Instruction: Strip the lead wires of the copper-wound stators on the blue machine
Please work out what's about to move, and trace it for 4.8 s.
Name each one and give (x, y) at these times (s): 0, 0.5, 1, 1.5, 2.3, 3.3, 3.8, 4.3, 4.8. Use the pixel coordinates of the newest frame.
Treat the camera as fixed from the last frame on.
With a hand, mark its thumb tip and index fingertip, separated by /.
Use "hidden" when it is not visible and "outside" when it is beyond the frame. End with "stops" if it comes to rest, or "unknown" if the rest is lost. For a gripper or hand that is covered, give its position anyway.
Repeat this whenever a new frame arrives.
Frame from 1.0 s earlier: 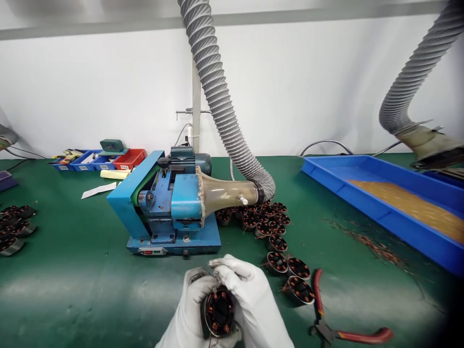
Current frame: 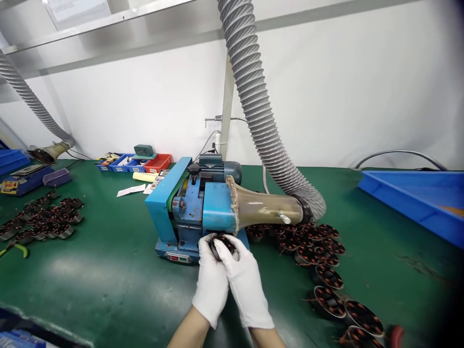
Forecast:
copper-wound stator: (222, 246) (218, 297) (245, 339) (255, 346) (219, 260) (192, 293) hidden hidden hidden
copper-wound stator: (330, 303) (330, 303) (330, 303) (330, 303) (330, 303) (330, 303) (330, 303) (278, 302) (248, 339)
left hand: (229, 252)/(217, 241) (246, 327)/(221, 270) (251, 330)/(240, 302) (262, 345)/(249, 306) (231, 261)/(217, 247) (174, 280)/(204, 276) unknown
right hand: (218, 243)/(218, 239) (244, 293)/(242, 274) (290, 293)/(281, 296) (293, 283)/(283, 278) (218, 254)/(219, 244) unknown

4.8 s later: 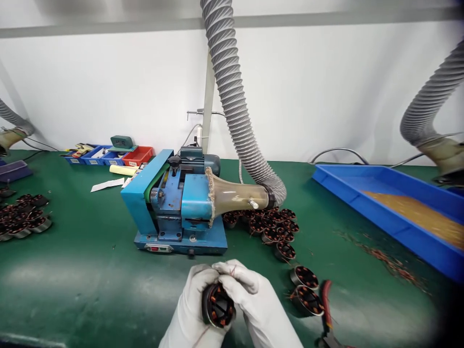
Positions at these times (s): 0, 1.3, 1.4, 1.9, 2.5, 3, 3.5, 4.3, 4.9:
copper-wound stator: (218, 304) (195, 235) (195, 235) (198, 257) (196, 253) (191, 272) (215, 306) (198, 234) (186, 281)
left hand: (225, 306)/(217, 278) (203, 239)/(194, 226) (202, 237)/(193, 225) (204, 257)/(195, 243) (207, 253)/(196, 241) (206, 288)/(193, 251) (225, 308)/(213, 281) (203, 236)/(199, 224) (201, 278)/(192, 261)
right hand: (219, 279)/(216, 280) (197, 227)/(195, 225) (198, 227)/(195, 224) (200, 248)/(200, 242) (200, 243)/(197, 240) (241, 262)/(225, 252) (234, 249)/(229, 246) (201, 226)/(196, 224) (195, 266)/(191, 261)

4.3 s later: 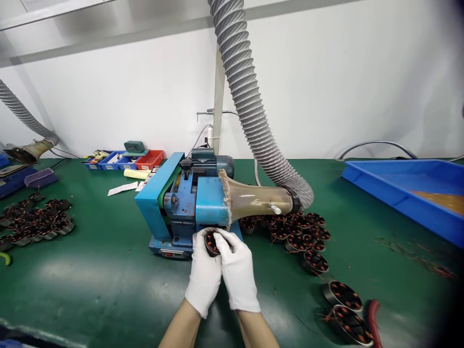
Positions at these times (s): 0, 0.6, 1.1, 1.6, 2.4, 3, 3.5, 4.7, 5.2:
copper-wound stator: (214, 243) (204, 295) hidden hidden hidden hidden hidden hidden hidden
copper-wound stator: (351, 325) (351, 325) (351, 325) (337, 324) (275, 333) (213, 253) (215, 242) (216, 285) (219, 296)
left hand: (219, 244)/(215, 231) (220, 294)/(209, 273) unknown
right hand: (217, 234)/(211, 231) (213, 279)/(208, 273) (265, 276)/(256, 298) (347, 346)/(342, 339) (274, 292)/(265, 285) (215, 249)/(213, 237) (218, 239)/(213, 233) (261, 272)/(236, 265) (291, 274)/(273, 275)

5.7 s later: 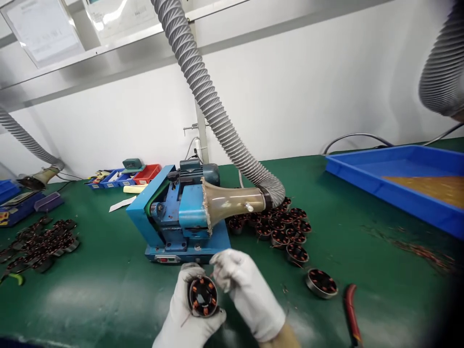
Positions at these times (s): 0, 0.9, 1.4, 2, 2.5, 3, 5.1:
copper-wound stator: (202, 296) (195, 254) (197, 241) (196, 244) (195, 243) (197, 291) hidden
left hand: (215, 306)/(201, 276) (202, 255)/(191, 243) unknown
right hand: (223, 254)/(220, 259) (190, 248)/(194, 241) (198, 238)/(196, 236) (197, 235)/(194, 234) (197, 233)/(195, 232) (197, 256)/(194, 257) (242, 256)/(243, 260)

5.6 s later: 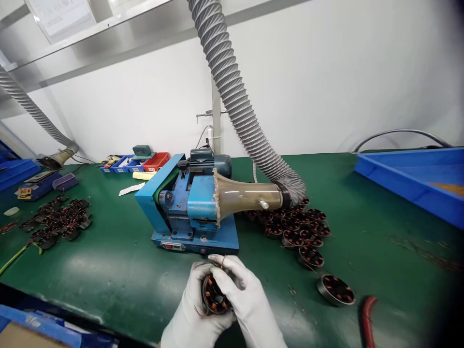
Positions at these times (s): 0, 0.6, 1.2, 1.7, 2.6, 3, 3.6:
copper-wound stator: (216, 294) (208, 256) (204, 236) (204, 236) (196, 267) (203, 283) (202, 254)
left hand: (231, 309)/(220, 269) (212, 258)/(203, 242) (213, 243)/(204, 229) (212, 238)/(205, 226) (207, 281)/(200, 248) (218, 306)/(206, 263) (212, 257)/(197, 240)
right hand: (214, 270)/(208, 266) (203, 251)/(204, 241) (209, 232)/(202, 229) (209, 228)/(203, 226) (210, 285)/(203, 265) (242, 243)/(236, 236) (209, 244)/(209, 235)

